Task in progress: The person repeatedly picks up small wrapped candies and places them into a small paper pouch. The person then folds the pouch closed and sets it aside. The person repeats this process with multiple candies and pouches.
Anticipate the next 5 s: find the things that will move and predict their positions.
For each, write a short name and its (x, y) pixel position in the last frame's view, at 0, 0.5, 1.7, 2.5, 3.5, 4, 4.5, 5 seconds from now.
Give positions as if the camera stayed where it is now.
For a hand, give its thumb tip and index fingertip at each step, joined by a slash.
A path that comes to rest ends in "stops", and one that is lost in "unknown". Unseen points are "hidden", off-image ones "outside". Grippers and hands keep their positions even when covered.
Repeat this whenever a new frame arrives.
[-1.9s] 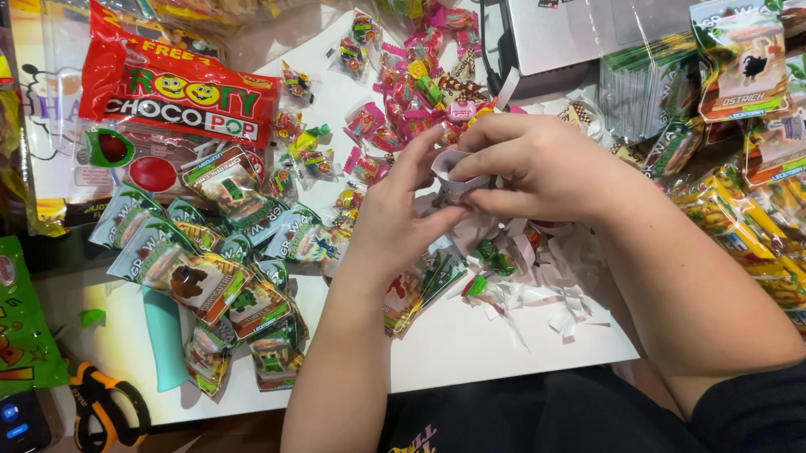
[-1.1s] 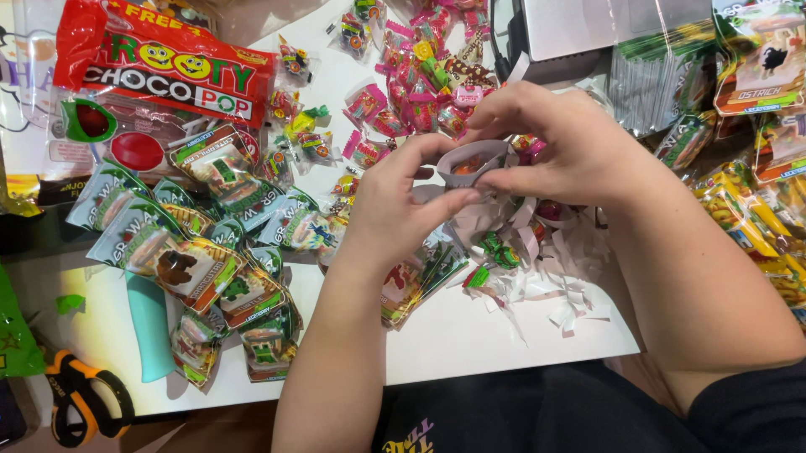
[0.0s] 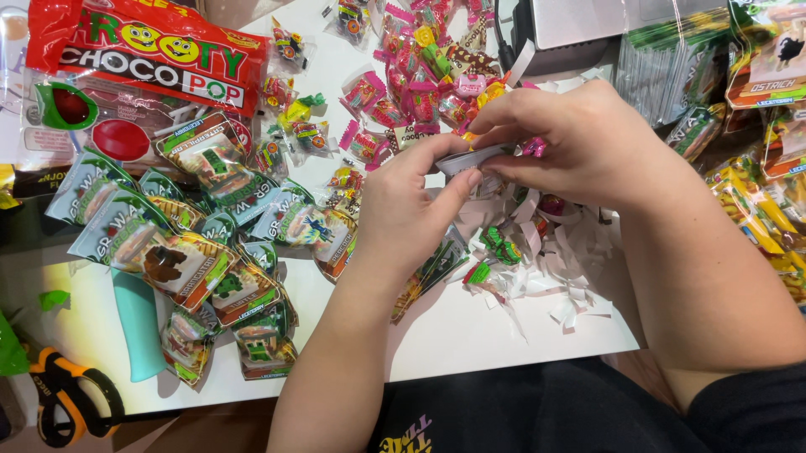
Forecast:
printed paper pouch with black toucan picture: (476, 171) (486, 180) (492, 184) (509, 172) (524, 169) (512, 185) (470, 112) (513, 117)
left hand: (471, 172)/(466, 147) (466, 171)/(467, 159) (445, 165)/(459, 147) (473, 177)/(468, 139) (482, 185)/(476, 186) (468, 167)/(448, 209) (434, 150)/(432, 165) (453, 154)/(459, 162)
right hand: (487, 167)/(480, 129) (485, 162)/(475, 150) (495, 138)/(501, 142) (510, 203)/(530, 133) (537, 196)/(551, 129) (519, 185)/(530, 142) (573, 146)/(590, 69) (563, 151)/(559, 165)

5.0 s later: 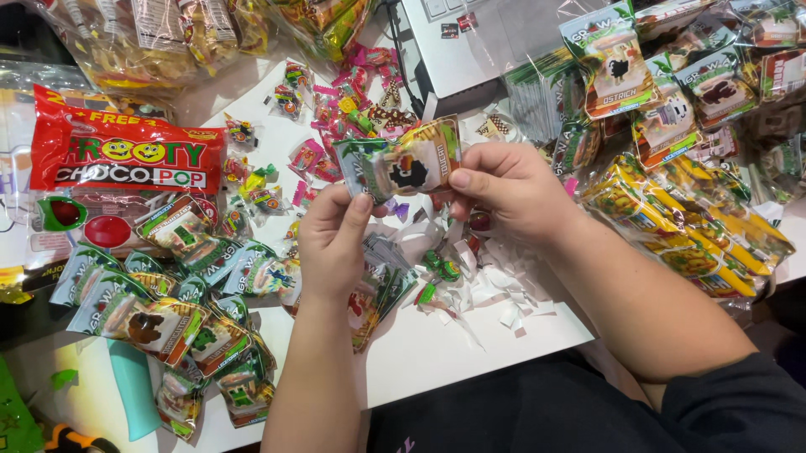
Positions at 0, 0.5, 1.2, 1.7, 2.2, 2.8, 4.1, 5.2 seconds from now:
printed paper pouch with black toucan picture: (401, 161) (403, 203) (491, 94) (730, 70) (654, 81) stops
printed paper pouch with red animal picture: (363, 306) (363, 306) (363, 306) (363, 306) (363, 306) (351, 278) (399, 260) (413, 228)
left hand: (365, 197)/(375, 202) (341, 195)/(355, 207) (441, 135)/(438, 145) (745, 56)/(693, 31) (341, 155)/(324, 140) (379, 308)/(331, 246) (419, 284)/(386, 226) (388, 220)/(401, 183)
right hand: (457, 179)/(459, 189) (442, 194)/(461, 210) (544, 126)/(449, 172) (461, 160)/(443, 171) (457, 184)/(457, 164) (443, 185)/(435, 167) (428, 257)/(408, 234) (429, 265)/(465, 247)

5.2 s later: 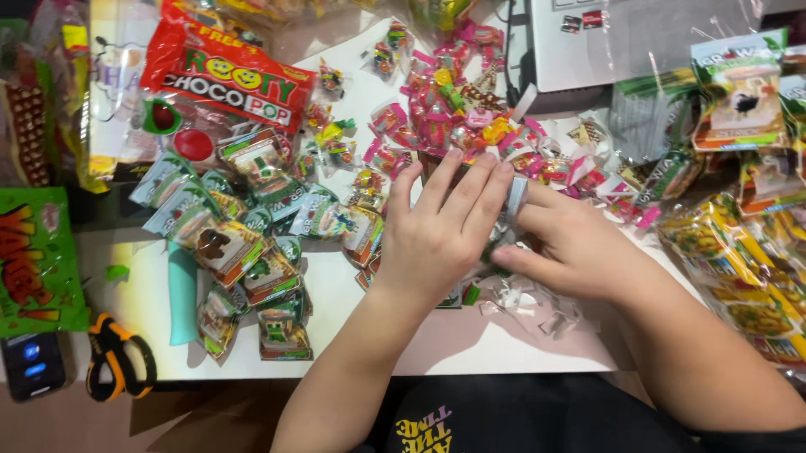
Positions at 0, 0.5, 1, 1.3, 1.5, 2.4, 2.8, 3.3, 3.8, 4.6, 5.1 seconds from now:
printed paper pouch with red animal picture: (504, 214) (495, 201) (443, 180) (438, 184) (435, 183) (465, 224) (425, 179) (438, 181) (447, 186) (428, 179) (425, 184)
strip of pink wrapped candies: (589, 180) (589, 180) (589, 180) (567, 181) (557, 181) (508, 183) (560, 290) (553, 310) stops
brown and cream checkered candy: (587, 131) (587, 131) (587, 131) (587, 131) (587, 131) (587, 131) (587, 131) (587, 131) (561, 144) (436, 195) hidden
left hand: (487, 199)/(507, 166) (484, 219)/(471, 168) (441, 194)/(415, 152) (422, 195)/(415, 160) (430, 190)/(410, 152) (475, 262)/(465, 198) (450, 211)/(419, 157) (454, 210)/(423, 160) (452, 205)/(429, 160) (434, 193)/(414, 154) (433, 184)/(400, 155)
right hand: (499, 255)/(537, 247) (490, 255)/(473, 197) (650, 108)/(651, 64) (610, 176)/(603, 157) (614, 199)/(610, 188) (559, 155)/(578, 145) (578, 250)/(575, 244) (593, 166)/(592, 146) (578, 146)/(587, 136) (436, 201)/(434, 160) (501, 133)/(484, 124)

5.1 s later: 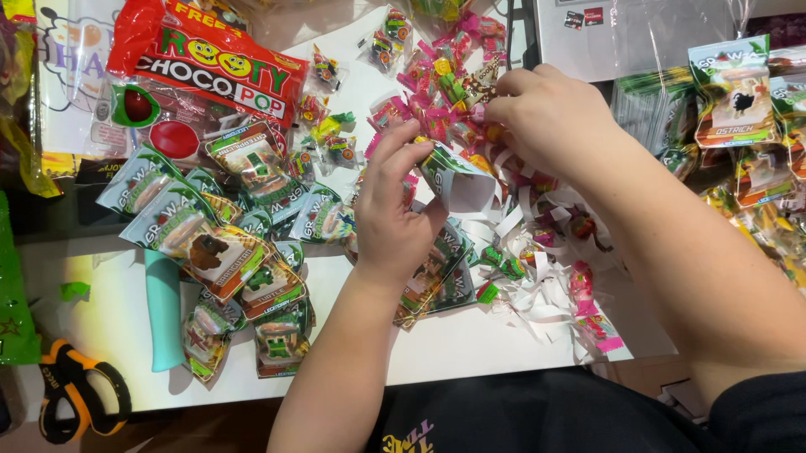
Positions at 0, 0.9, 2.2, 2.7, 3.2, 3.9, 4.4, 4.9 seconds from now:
printed paper pouch with red animal picture: (453, 180) (455, 181) (423, 153) (423, 156) (425, 171) (416, 185) (425, 191) (472, 210)
orange wrapped candy: hidden (497, 200) (430, 152) (427, 155) hidden hidden hidden hidden
pink wrapped candy: hidden hidden hidden hidden (446, 170) (432, 192) hidden hidden
left hand: (455, 180)/(427, 149) (449, 178)/(430, 150) (420, 158)/(390, 129) (422, 162)/(389, 131) (455, 176)/(396, 148) (455, 190)/(395, 172) (443, 190)/(396, 187) (482, 203)/(450, 186)
right hand: (509, 127)/(489, 118) (493, 212)/(530, 204) (476, 111)/(471, 103) (475, 145)/(443, 131) (458, 177)/(474, 167) (432, 182)/(439, 188) (439, 205)/(446, 210) (482, 248)/(484, 231)

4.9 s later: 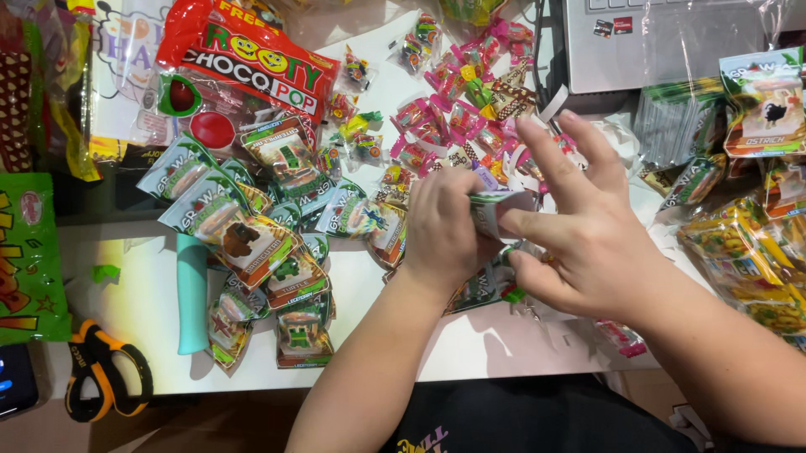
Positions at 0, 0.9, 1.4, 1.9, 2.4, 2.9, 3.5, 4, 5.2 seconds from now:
printed paper pouch with red animal picture: (499, 211) (495, 219) (489, 218) (469, 201) (465, 181) (469, 177) (466, 188) (472, 204) (483, 191)
colorful candy in clear wrapper: (414, 55) (414, 55) (414, 55) (409, 51) (417, 59) (503, 161) (505, 180) (480, 211) hidden
left hand: (508, 205)/(476, 188) (515, 205)/(479, 197) (500, 198)/(474, 192) (482, 190)/(432, 182) (490, 186)/(431, 163) (495, 176)/(439, 154) (483, 186)/(443, 165) (504, 204)/(457, 178) (508, 195)/(497, 148)
right hand: (509, 248)/(509, 233) (528, 265)/(504, 234) (506, 255)/(494, 235) (415, 31)/(411, 30) (414, 72)/(423, 57) (487, 174)/(524, 151) (498, 185)/(512, 170) (499, 227)/(472, 199) (541, 201)/(483, 167)

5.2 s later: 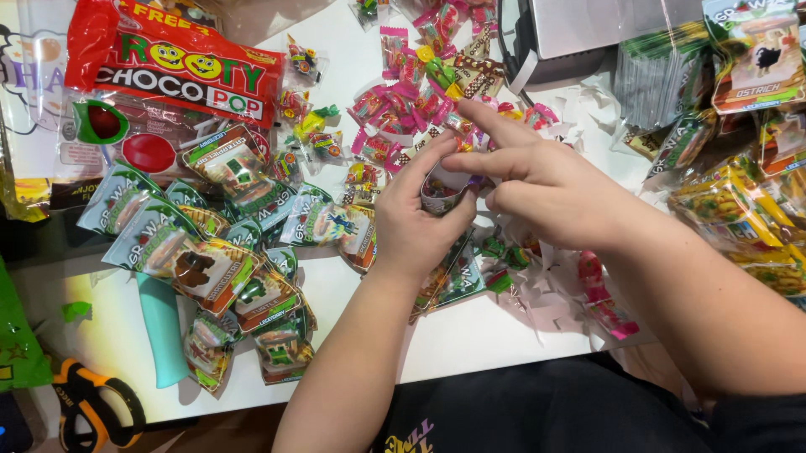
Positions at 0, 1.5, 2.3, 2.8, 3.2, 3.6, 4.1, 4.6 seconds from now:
printed paper pouch with red animal picture: (443, 189) (442, 189) (442, 184) (447, 182) (445, 185) (446, 184) (457, 183) (466, 176)
white adhesive backing strip: hidden hidden hidden hidden hidden (449, 154) (459, 155) (492, 172)
left hand: (471, 189)/(453, 141) (471, 199)/(454, 148) (465, 191)/(452, 140) (468, 194)/(450, 137) (473, 197)/(447, 143) (476, 193)/(443, 154) (481, 197)/(452, 149) (474, 199)/(458, 151)
right hand: (504, 194)/(442, 161) (469, 205)/(425, 196) (488, 181)/(439, 168) (486, 168)/(447, 164) (478, 184)/(441, 182) (472, 162)/(446, 167) (472, 166)/(454, 164) (516, 177)/(507, 185)

